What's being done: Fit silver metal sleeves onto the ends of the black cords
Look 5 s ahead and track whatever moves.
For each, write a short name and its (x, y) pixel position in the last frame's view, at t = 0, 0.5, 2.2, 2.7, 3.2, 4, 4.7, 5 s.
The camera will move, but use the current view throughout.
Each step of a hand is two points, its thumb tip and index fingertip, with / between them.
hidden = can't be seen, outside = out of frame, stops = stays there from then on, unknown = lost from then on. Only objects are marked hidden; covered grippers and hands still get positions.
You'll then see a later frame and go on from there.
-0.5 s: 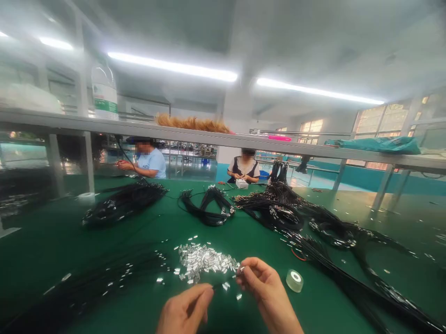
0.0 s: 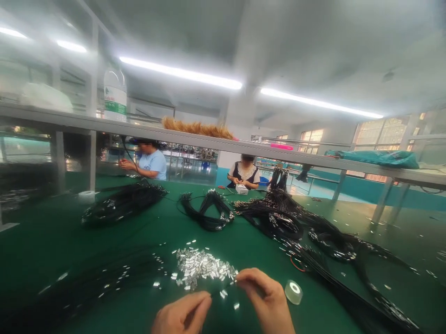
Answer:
thin black cord: (222, 289) (222, 286) (215, 306) (223, 287) outside hidden hidden hidden
silver metal sleeve: hidden hidden (218, 304) (205, 292) (72, 271) hidden hidden hidden
right hand: (239, 280)/(237, 283) (233, 294)/(231, 280) (221, 305)/(221, 301) unknown

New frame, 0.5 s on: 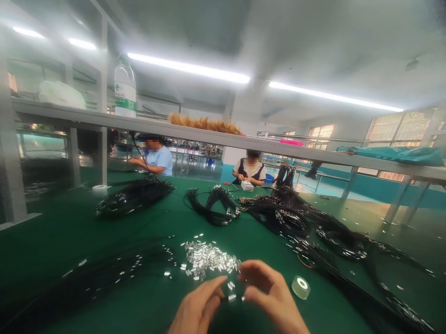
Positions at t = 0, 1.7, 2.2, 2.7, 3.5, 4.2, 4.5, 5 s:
thin black cord: (230, 277) (223, 296) (231, 278) (24, 311) hidden hidden hidden hidden
silver metal sleeve: hidden (226, 295) (214, 282) (91, 257) hidden hidden hidden hidden
left hand: (220, 296)/(227, 280) (223, 305)/(231, 286) (209, 287)/(212, 295) (86, 264)/(91, 262) (175, 332)/outside (234, 277)/(236, 294) (231, 276)/(230, 294) (228, 278)/(232, 286)
right hand: (241, 285)/(238, 272) (229, 295)/(229, 292) unknown

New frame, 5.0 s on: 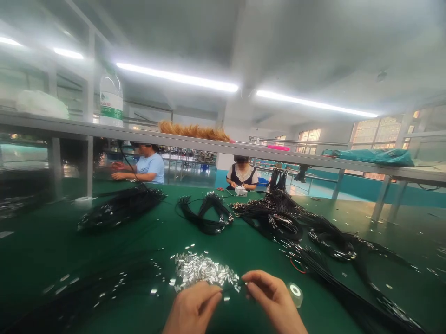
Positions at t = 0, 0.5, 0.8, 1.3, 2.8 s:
thin black cord: (232, 288) (230, 287) (230, 286) (230, 285) (217, 304)
silver metal sleeve: hidden (246, 278) (243, 279) (246, 278) (223, 302)
right hand: (247, 282)/(242, 283) (248, 276)/(244, 276) (245, 278)/(244, 282) (246, 278)/(243, 278) (224, 306)/(225, 305)

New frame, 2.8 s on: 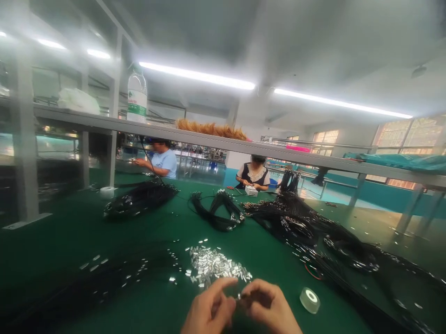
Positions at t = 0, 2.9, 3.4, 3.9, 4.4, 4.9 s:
thin black cord: (236, 298) (234, 304) (234, 292) (54, 299) hidden hidden
silver metal sleeve: (240, 296) (240, 298) (207, 301) (94, 269) hidden hidden
right hand: (242, 300)/(242, 299) (242, 301)/(241, 288) unknown

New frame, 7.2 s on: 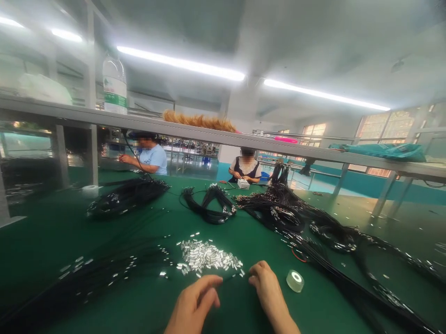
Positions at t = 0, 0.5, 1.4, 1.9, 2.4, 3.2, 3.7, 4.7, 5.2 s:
thin black cord: (228, 278) (229, 279) (223, 298) (230, 283) (21, 305) hidden hidden hidden hidden
silver metal sleeve: hidden hidden (225, 298) (218, 288) (65, 274) hidden hidden hidden hidden
left hand: (216, 287)/(222, 289) (221, 287)/(225, 291) (220, 302)/(225, 305) (213, 297)/(221, 296) (59, 283)/(66, 281) outside/(151, 333) outside (217, 279)/(220, 276) (214, 281)/(219, 282)
right hand: (255, 280)/(249, 279) (242, 273)/(242, 275) (231, 299)/(228, 298) (242, 278)/(242, 285) (232, 275)/(233, 270) (178, 276)/(168, 280) (228, 261)/(221, 265) (244, 275)/(241, 269) (244, 275)/(244, 278)

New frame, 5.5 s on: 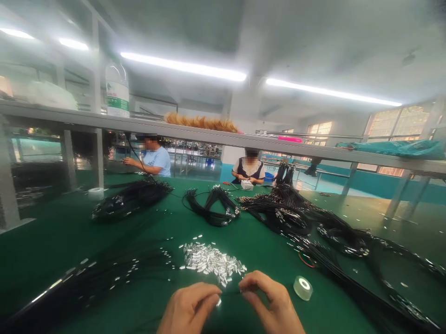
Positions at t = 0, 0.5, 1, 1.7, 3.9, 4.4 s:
thin black cord: (230, 293) (225, 283) (227, 278) (229, 280) hidden hidden
left hand: (218, 294)/(223, 303) (222, 287)/(227, 281) (223, 277)/(225, 289) (220, 279)/(219, 296) outside (174, 333)/outside
right hand: (244, 290)/(240, 292) (226, 291)/(218, 297) (223, 295)/(222, 304) (243, 279)/(240, 280) (223, 301)/(209, 289) (243, 275)/(240, 269)

